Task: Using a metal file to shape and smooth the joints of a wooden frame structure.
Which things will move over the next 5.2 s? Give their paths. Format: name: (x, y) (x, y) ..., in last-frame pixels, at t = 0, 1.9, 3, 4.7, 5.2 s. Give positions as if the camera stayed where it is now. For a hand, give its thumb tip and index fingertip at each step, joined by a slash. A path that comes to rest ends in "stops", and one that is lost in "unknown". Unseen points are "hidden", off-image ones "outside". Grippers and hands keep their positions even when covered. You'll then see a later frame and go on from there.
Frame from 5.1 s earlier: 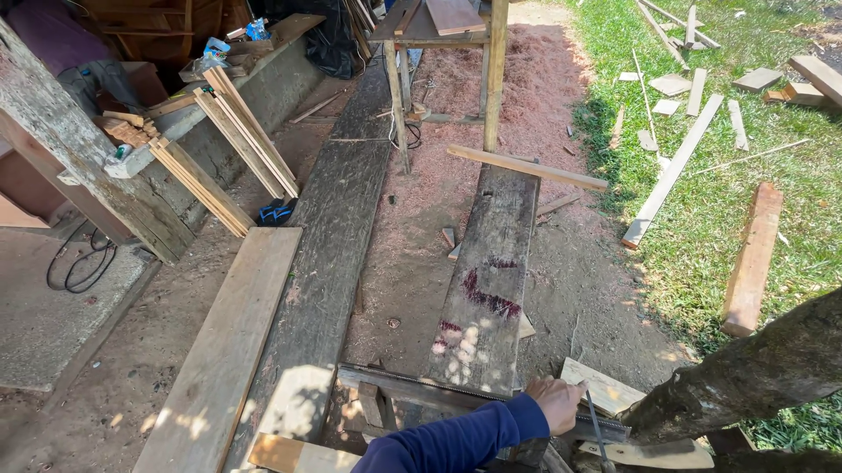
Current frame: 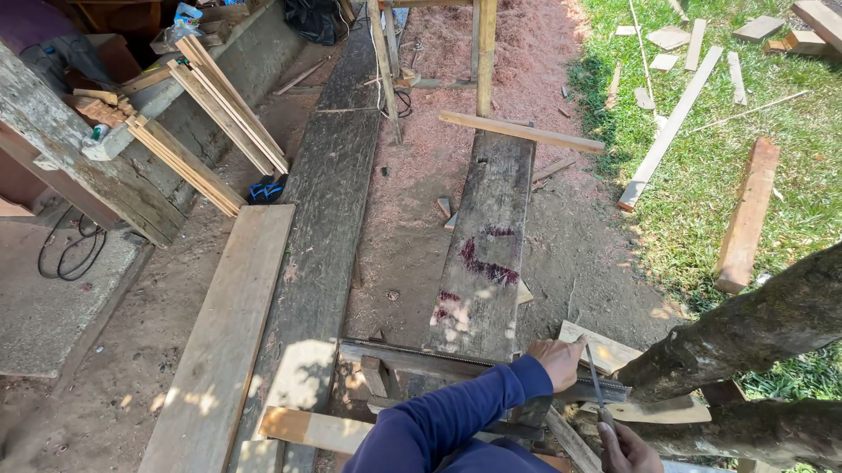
metal hand file with handle: (599, 390) (600, 389) (603, 395) (611, 429) (610, 430)
left hand: (571, 370)/(582, 334) (575, 367)/(583, 338) (603, 383)/(582, 336) (578, 382)/(600, 369) (576, 388)/(595, 367)

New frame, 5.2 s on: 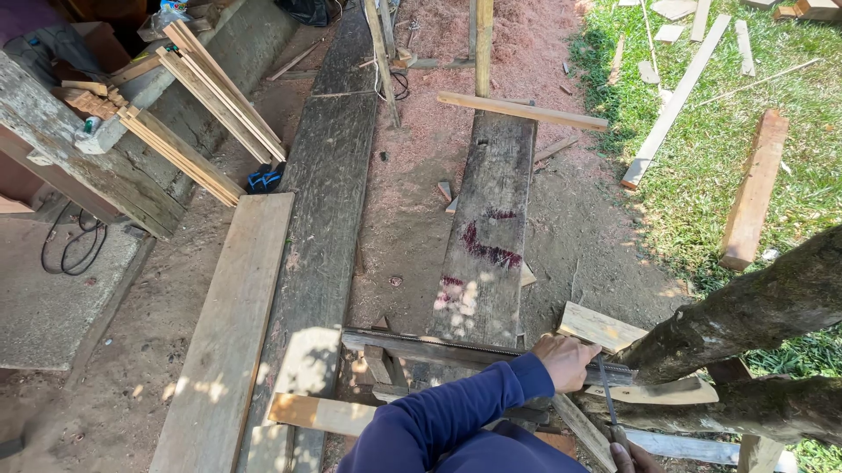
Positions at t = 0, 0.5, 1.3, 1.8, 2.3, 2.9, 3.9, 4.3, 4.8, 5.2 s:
metal hand file with handle: (610, 407) (604, 387) (606, 412) (606, 413) (604, 405) (598, 378) (599, 392) (598, 382) (597, 381) (604, 396)
left hand: (577, 367)/(595, 346) (576, 368)/(589, 329) (603, 375)/(590, 356) (601, 366)/(582, 359) (597, 364)/(581, 357) (595, 343)/(579, 331) (600, 349)/(576, 340) (598, 344)/(578, 324) (598, 344)/(579, 328) (601, 350)/(579, 344)

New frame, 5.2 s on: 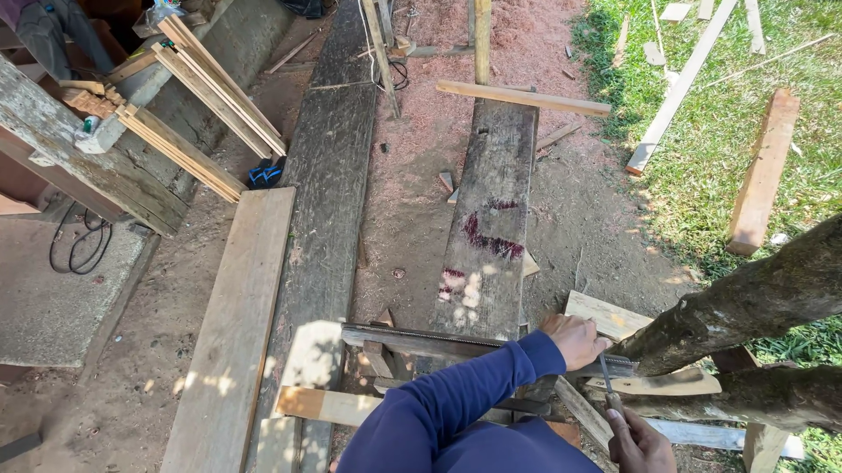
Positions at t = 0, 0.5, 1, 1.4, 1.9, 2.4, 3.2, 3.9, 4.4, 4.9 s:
left hand: (606, 341)/(584, 335) (606, 338)/(586, 327) (603, 334)/(587, 316) (612, 343)/(585, 332) (610, 343)/(586, 334) (608, 338)/(585, 328) (609, 345)/(589, 330) (609, 341)/(590, 328) (608, 345)/(592, 324) (604, 344)/(588, 312)

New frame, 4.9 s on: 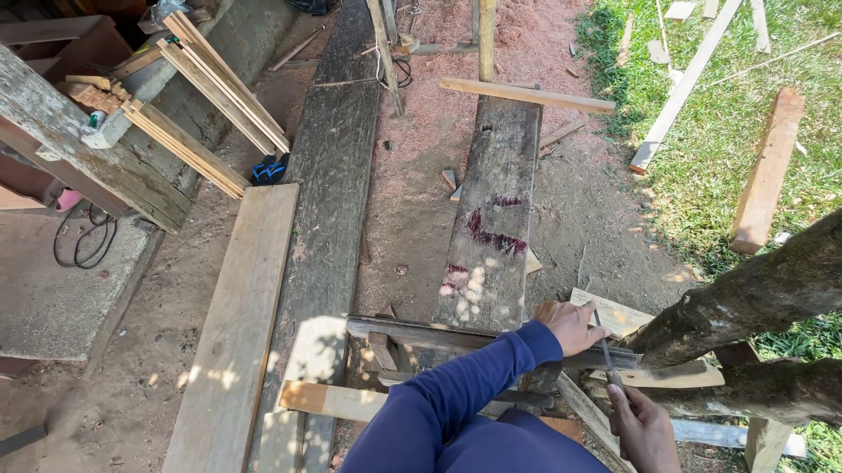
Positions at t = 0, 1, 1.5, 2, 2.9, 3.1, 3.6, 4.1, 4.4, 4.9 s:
metal hand file with handle: (608, 363) (612, 361) (592, 369) (591, 373) (593, 377) (594, 376) (591, 372) stops
left hand: (607, 332)/(590, 300) (612, 325)/(596, 301) (599, 334)/(569, 332) (598, 336)/(567, 329) (598, 339)/(567, 328) (599, 338)/(567, 332) (595, 336)/(567, 322) (594, 330)/(570, 308) (593, 330)/(572, 307) (596, 332)/(575, 323)
right hand: (612, 388)/(608, 388) (616, 397)/(614, 392) (600, 405)/(591, 406) (597, 400)/(591, 398) (602, 408)/(593, 400) (601, 408)/(595, 400) (598, 399)/(591, 397) stops

